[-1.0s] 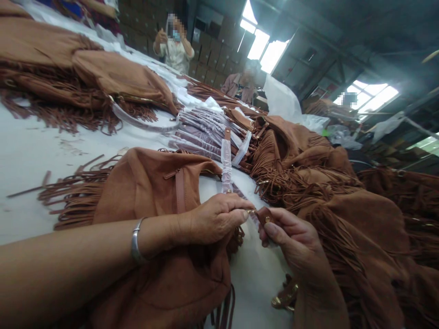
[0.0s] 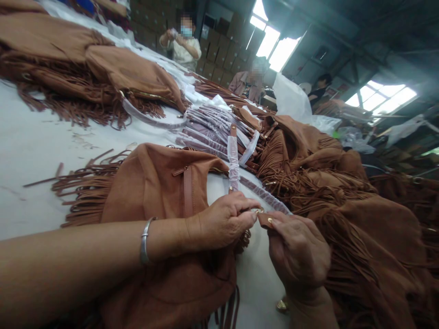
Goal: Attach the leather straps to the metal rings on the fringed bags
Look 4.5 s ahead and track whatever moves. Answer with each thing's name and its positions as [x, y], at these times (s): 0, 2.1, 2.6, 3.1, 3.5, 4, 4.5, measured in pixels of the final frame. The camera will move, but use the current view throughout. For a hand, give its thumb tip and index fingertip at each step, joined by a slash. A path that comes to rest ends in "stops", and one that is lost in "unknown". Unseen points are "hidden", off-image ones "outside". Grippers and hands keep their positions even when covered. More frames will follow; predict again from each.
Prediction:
brown fringed suede bag: [168, 215] hidden hidden [173, 206] [166, 222] [165, 221] [172, 222]
plastic-wrapped leather strap: [269, 199] hidden hidden hidden [269, 210] [276, 210] [295, 222]

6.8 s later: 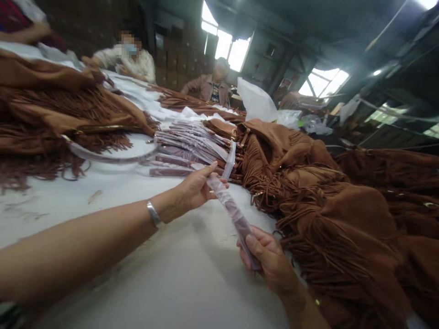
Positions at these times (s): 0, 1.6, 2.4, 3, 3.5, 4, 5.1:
plastic-wrapped leather strap: [232, 210] [266, 305] [292, 318] outside [282, 297] [267, 260] [245, 246]
brown fringed suede bag: [353, 233] [367, 243] outside [251, 257] [99, 283] [129, 262] [138, 277]
left hand: [218, 162]/[221, 172] [409, 328]/[401, 315] outside unknown
right hand: [248, 236]/[241, 246] [285, 236]/[273, 230] [289, 254]/[270, 253] [301, 253]/[278, 247] [265, 237]/[252, 234] [230, 206]/[229, 210] [218, 192]/[220, 201]

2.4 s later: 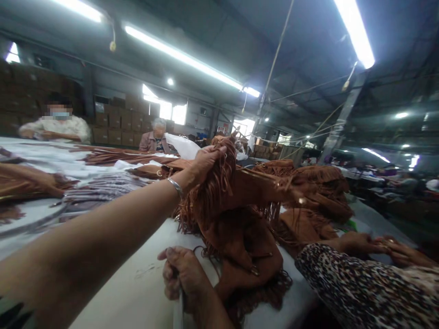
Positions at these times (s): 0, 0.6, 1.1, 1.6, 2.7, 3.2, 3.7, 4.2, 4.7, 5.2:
plastic-wrapped leather strap: [178, 309] [182, 314] [164, 292] [160, 267] [136, 263] [119, 264] [118, 264] [112, 268] [117, 268] [116, 268]
brown fringed suede bag: [237, 187] [111, 265] outside outside outside outside outside outside outside outside
right hand: [167, 249]/[161, 259] [174, 244]/[168, 250] [153, 247]/[150, 252] [132, 235]/[137, 241] [116, 226]/[124, 234] [106, 234]/[116, 240] [113, 229]/[114, 241] [97, 240]/[109, 245] [103, 233]/[117, 240] [103, 239]/[114, 245]

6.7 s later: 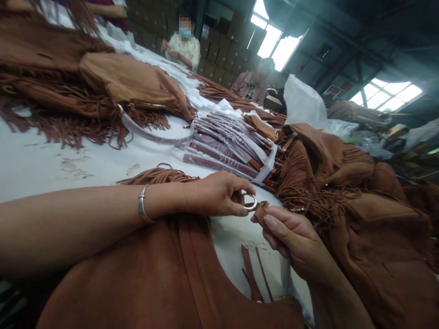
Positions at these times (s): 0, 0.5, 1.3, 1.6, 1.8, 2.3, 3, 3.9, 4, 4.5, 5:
plastic-wrapped leather strap: [287, 279] [285, 280] [288, 291] [275, 283] [297, 288] [296, 288] hidden hidden [270, 241] [279, 255] [280, 260]
brown fringed suede bag: [154, 274] [154, 275] [154, 278] [155, 276] [159, 278] [159, 274] [153, 244] [155, 230] [160, 241] [165, 251] [159, 263]
left hand: [247, 211]/[255, 199] [246, 207]/[256, 192] [249, 216]/[254, 194] [250, 210]/[251, 193] [243, 223]/[253, 203] [251, 211]/[260, 193] [251, 208]/[266, 198] [247, 207]/[243, 197] [247, 208]/[243, 196] [244, 205]/[242, 198] [244, 209]/[236, 207]
right hand: [264, 215]/[256, 223] [254, 215]/[248, 222] [257, 200]/[264, 210] [250, 201]/[257, 211] [246, 213]/[263, 215] [263, 206]/[259, 214] [244, 191]/[248, 199] [246, 185]/[248, 193] [254, 192]/[254, 200] [258, 194]/[258, 202] [259, 190]/[256, 200]

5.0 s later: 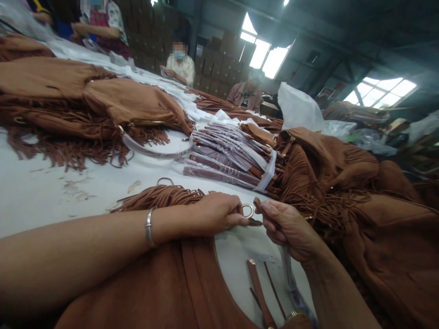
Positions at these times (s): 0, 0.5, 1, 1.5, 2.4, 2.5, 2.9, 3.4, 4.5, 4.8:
plastic-wrapped leather strap: [290, 277] [288, 277] [287, 276] [285, 277] [282, 281] [281, 281] [281, 282] [280, 282] stops
brown fringed suede bag: [161, 288] [159, 299] [159, 300] [159, 300] [157, 305] [157, 305] [153, 307] [152, 310] [152, 312] [150, 315]
left hand: [247, 221]/[239, 219] [247, 225]/[236, 220] [247, 229]/[237, 223] [248, 230]/[248, 217] [249, 236]/[245, 224] [249, 238]/[245, 225] [248, 240]/[243, 227] [247, 242]/[244, 229] [246, 242]/[238, 231] [245, 244]/[244, 233]
right hand: [261, 201]/[259, 211] [256, 207]/[256, 218] [258, 206]/[262, 218] [259, 208]/[262, 218] [252, 213]/[258, 229] [254, 213]/[259, 227] [255, 209]/[259, 221] [253, 214]/[257, 226] [251, 213]/[257, 226] [251, 216]/[258, 230]

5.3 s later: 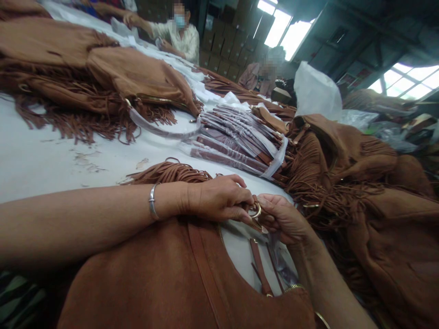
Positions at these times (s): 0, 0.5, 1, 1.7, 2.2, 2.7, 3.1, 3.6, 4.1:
plastic-wrapped leather strap: [283, 261] [282, 262] [294, 266] [297, 269] [298, 256] [282, 240] [304, 240] [309, 240] [316, 241]
brown fringed suede bag: [161, 276] [159, 275] [160, 274] [163, 272] [154, 265] [138, 239] [152, 254] [173, 250] [173, 250]
left hand: [250, 222]/[251, 211] [250, 225]/[251, 217] [253, 223]/[252, 207] [248, 205]/[243, 193] [241, 200]/[250, 198] [253, 170]/[237, 171] [309, 292]/[291, 260] [319, 255]/[296, 238] [292, 225]/[291, 212]
right hand: [257, 196]/[261, 209] [260, 201]/[265, 215] [265, 201]/[268, 215] [254, 203]/[265, 222] [287, 191]/[275, 202] [307, 241]/[300, 249] [319, 280]/[321, 262] [317, 261]/[313, 255] [313, 232]/[306, 227]

